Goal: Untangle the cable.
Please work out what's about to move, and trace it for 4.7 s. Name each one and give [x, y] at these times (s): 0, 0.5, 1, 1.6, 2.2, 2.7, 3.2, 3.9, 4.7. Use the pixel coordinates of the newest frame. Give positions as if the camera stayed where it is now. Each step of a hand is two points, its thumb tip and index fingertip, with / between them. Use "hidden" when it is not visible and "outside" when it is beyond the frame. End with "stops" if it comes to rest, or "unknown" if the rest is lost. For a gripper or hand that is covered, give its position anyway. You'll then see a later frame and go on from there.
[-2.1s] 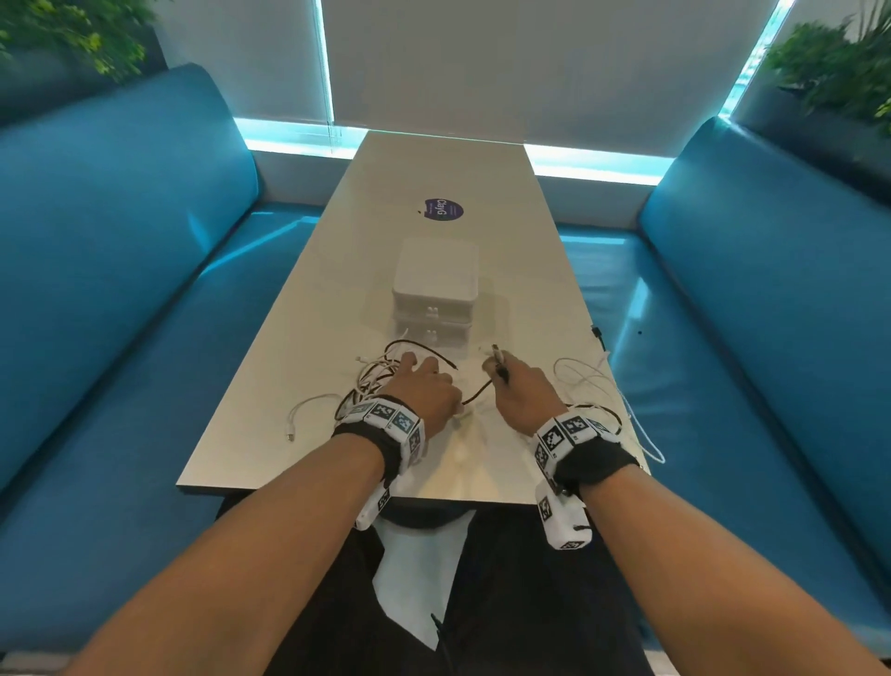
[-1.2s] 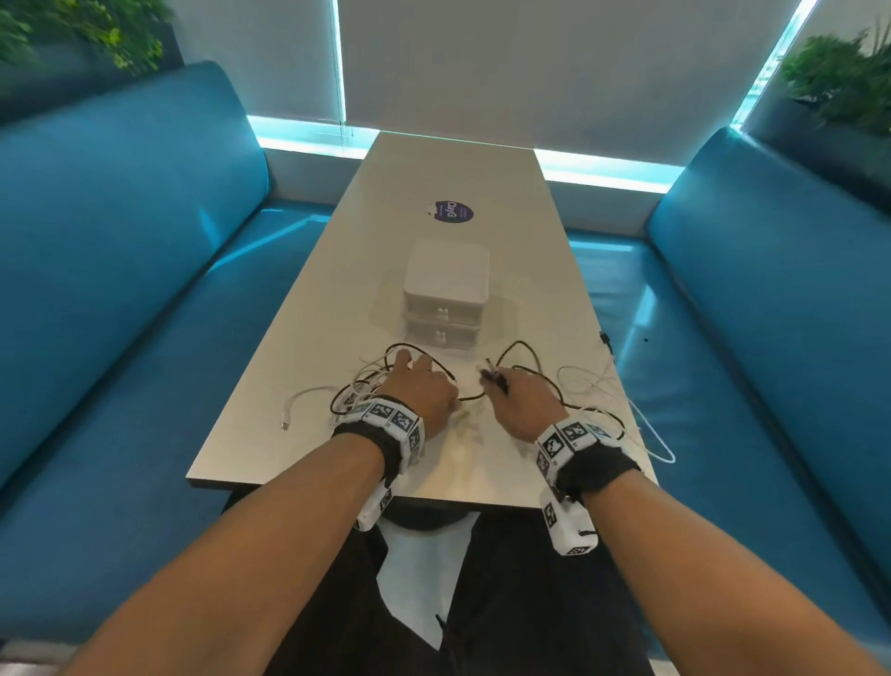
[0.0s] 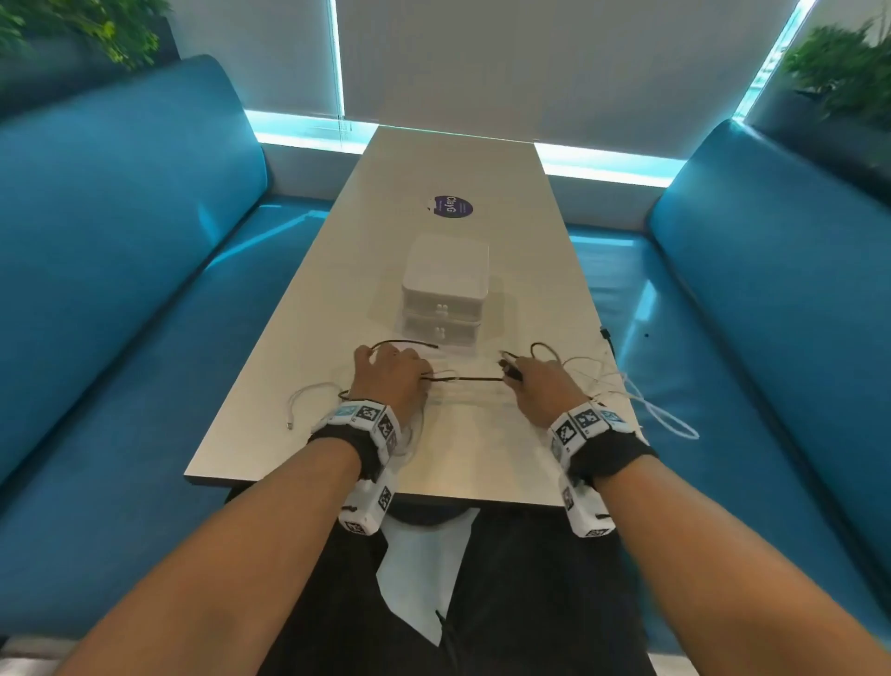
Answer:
bunch of black and white cables: [546, 369] [585, 379] [572, 383] [571, 384] [570, 383] [570, 386] [568, 387] [563, 383] [551, 383]
tangle of white cables: [369, 397] [367, 398] [373, 394] [358, 388] [358, 386] [362, 398] [362, 398] [362, 398] [345, 404]
left hand: [430, 376]/[429, 383] [409, 385]/[406, 383] [433, 358]/[441, 337] [418, 382]/[421, 377] [435, 359]/[443, 367] [485, 373]/[473, 372] [480, 369]/[475, 369] [476, 376]/[474, 361] [444, 381]/[443, 392]
right hand: [507, 375]/[517, 377] [587, 400]/[580, 404] [505, 388]/[501, 395] [492, 383]/[488, 396] [492, 384]/[488, 396] [491, 392]/[491, 399] [498, 391]/[493, 401] [487, 364]/[482, 376] [518, 364]/[516, 369]

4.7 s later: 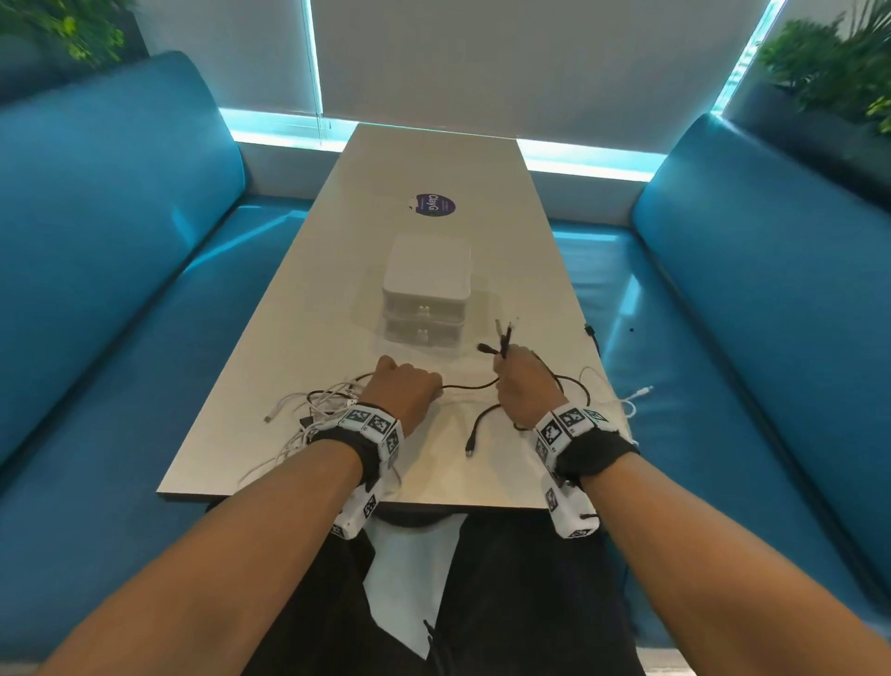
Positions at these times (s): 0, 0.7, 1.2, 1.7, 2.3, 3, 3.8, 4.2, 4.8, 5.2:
bunch of black and white cables: [536, 383] [550, 378] [543, 382] [542, 384] [559, 382] [560, 382] [553, 378] [572, 384] stops
tangle of white cables: [323, 413] [313, 406] [326, 408] [326, 408] [349, 401] [356, 401] [355, 407] [367, 410] [368, 417] [387, 418]
left hand: [428, 385]/[427, 396] [413, 374]/[424, 380] [435, 379]/[443, 370] [438, 371]/[447, 339] [454, 355]/[455, 356] [441, 371]/[443, 371] [442, 376]/[447, 380] [436, 381]/[440, 391] [435, 380]/[427, 389] [433, 390]/[443, 399]
right hand: [502, 365]/[501, 369] [530, 382]/[533, 383] [465, 375]/[469, 389] [457, 390]/[472, 401] [542, 382]/[543, 384] [498, 370]/[497, 371] [472, 381]/[472, 386] [541, 378]/[538, 379] [517, 377]/[516, 380] [487, 373]/[484, 353]

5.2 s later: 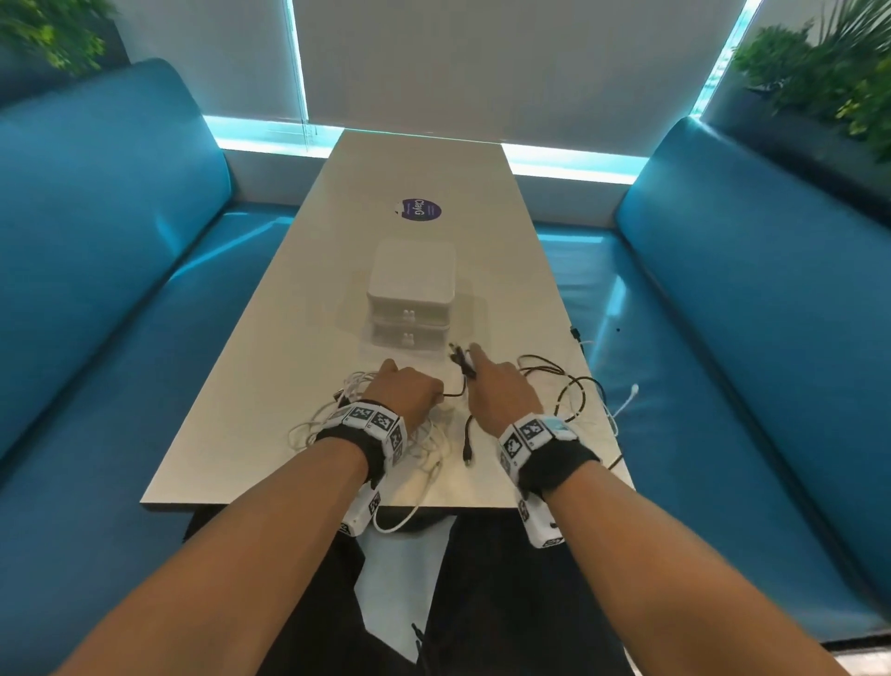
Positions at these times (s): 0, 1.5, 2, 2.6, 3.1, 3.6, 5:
bunch of black and white cables: [554, 386] [560, 382] [568, 385] [566, 386] [581, 388] [575, 395] [566, 398]
tangle of white cables: [373, 422] [376, 417] [389, 423] [389, 425] [380, 450] [369, 395] [358, 397]
left hand: [419, 393]/[430, 402] [435, 382]/[429, 393] [400, 375]/[415, 377] [405, 377]/[409, 350] [443, 422]/[417, 411] [419, 481]/[392, 470] [445, 421]/[439, 425]
right hand: [472, 376]/[469, 355] [475, 390]/[472, 396] [527, 394]/[524, 395] [516, 386]/[516, 382] [518, 401]/[523, 399] [495, 400]/[502, 404] [460, 379]/[459, 394]

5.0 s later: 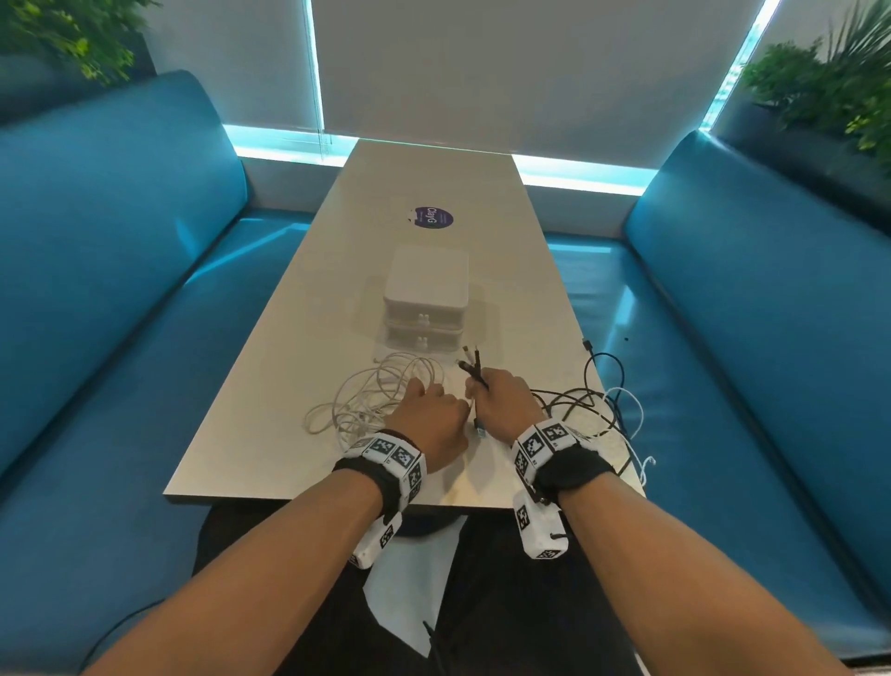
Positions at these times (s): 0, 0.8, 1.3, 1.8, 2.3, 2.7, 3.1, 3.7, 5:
tangle of white cables: [373, 397] [378, 388] [384, 384] [389, 378] [385, 383] [385, 382] [384, 379] [386, 396] [426, 410]
left hand: [458, 422]/[452, 427] [436, 425]/[429, 432] [440, 406]/[434, 413] [429, 400]/[421, 411] [428, 407]/[423, 410] [437, 410]/[430, 414] [433, 399]/[429, 404] [421, 409]/[415, 412] [437, 396]/[443, 401]
right hand: [473, 382]/[472, 397] [465, 398]/[471, 405] [462, 386]/[455, 396] [468, 398]/[464, 407] [483, 374]/[487, 379] [454, 388]/[453, 394] [477, 384]/[476, 394] [494, 381]/[498, 390] [510, 385]/[518, 392]

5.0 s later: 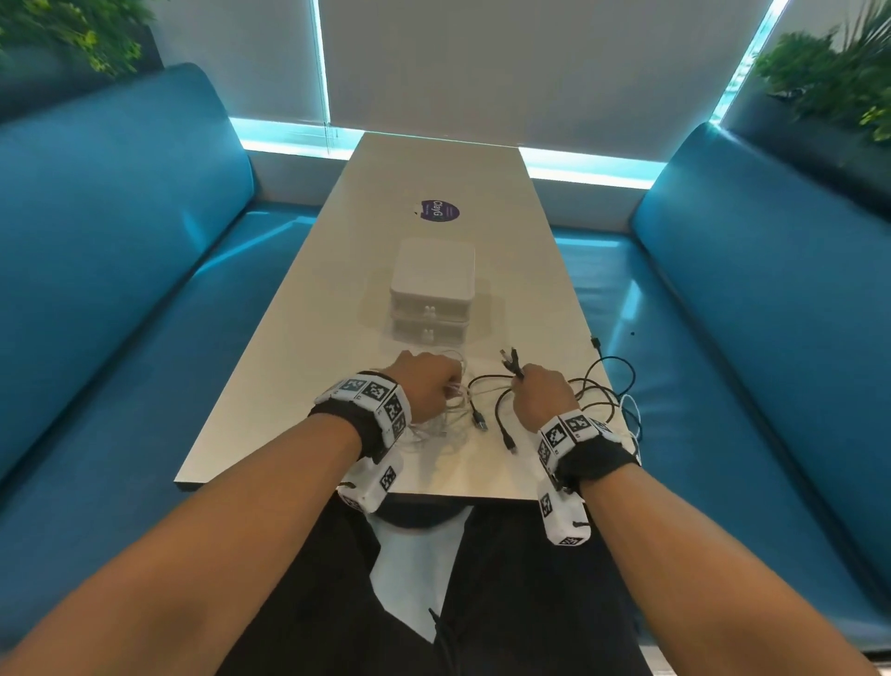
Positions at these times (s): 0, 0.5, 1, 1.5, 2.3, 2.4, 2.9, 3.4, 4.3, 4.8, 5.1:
tangle of white cables: [432, 401] [412, 400] [378, 389] [381, 387] [351, 381] [352, 380] [358, 388] [353, 384] [354, 388] [355, 394] [356, 395]
left hand: [443, 387]/[449, 393] [412, 380]/[387, 379] [488, 396]/[468, 405] [460, 395]/[473, 387] [441, 379]/[430, 390] [443, 384]/[429, 393] [450, 399]/[450, 404] [441, 397]/[432, 408] [442, 400]/[432, 414] [437, 391]/[438, 406] [440, 392]/[423, 401]
right hand: [516, 377]/[524, 385] [562, 382]/[563, 387] [544, 377]/[548, 385] [497, 387]/[482, 377] [519, 376]/[522, 382] [516, 371]/[524, 374] [464, 403]/[465, 402] [500, 396]/[504, 395] [501, 397]/[504, 397] [490, 395]/[491, 400] [527, 393]/[524, 399]

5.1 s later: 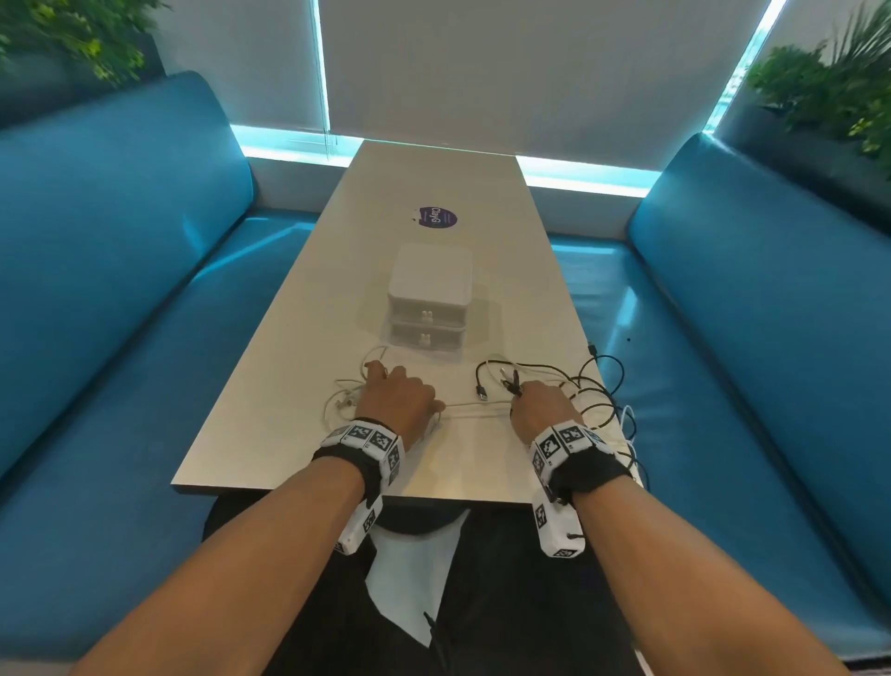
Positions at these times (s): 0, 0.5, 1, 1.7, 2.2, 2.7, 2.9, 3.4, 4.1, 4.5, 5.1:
tangle of white cables: [354, 399] [352, 402] [351, 401] [396, 420] [402, 421] [408, 433] [408, 433] [401, 426] [399, 429] [401, 430] [418, 433]
left hand: [436, 396]/[420, 405] [420, 409]/[432, 408] [437, 406]/[443, 394] [359, 388]/[383, 344] [385, 395]/[413, 366] [394, 385]/[409, 385] [418, 355]/[417, 348] [452, 375]/[442, 373] [446, 396]/[435, 412] [436, 395]/[431, 408] [436, 409]/[438, 414]
right hand: [523, 397]/[520, 403] [493, 404]/[494, 409] [477, 406]/[475, 400] [480, 401]/[483, 404] [477, 407]/[483, 411] [478, 409]/[485, 413] [478, 403]/[486, 410] [495, 354]/[489, 369] [479, 366]/[480, 384] [483, 372]/[484, 390] [452, 374]/[456, 389]

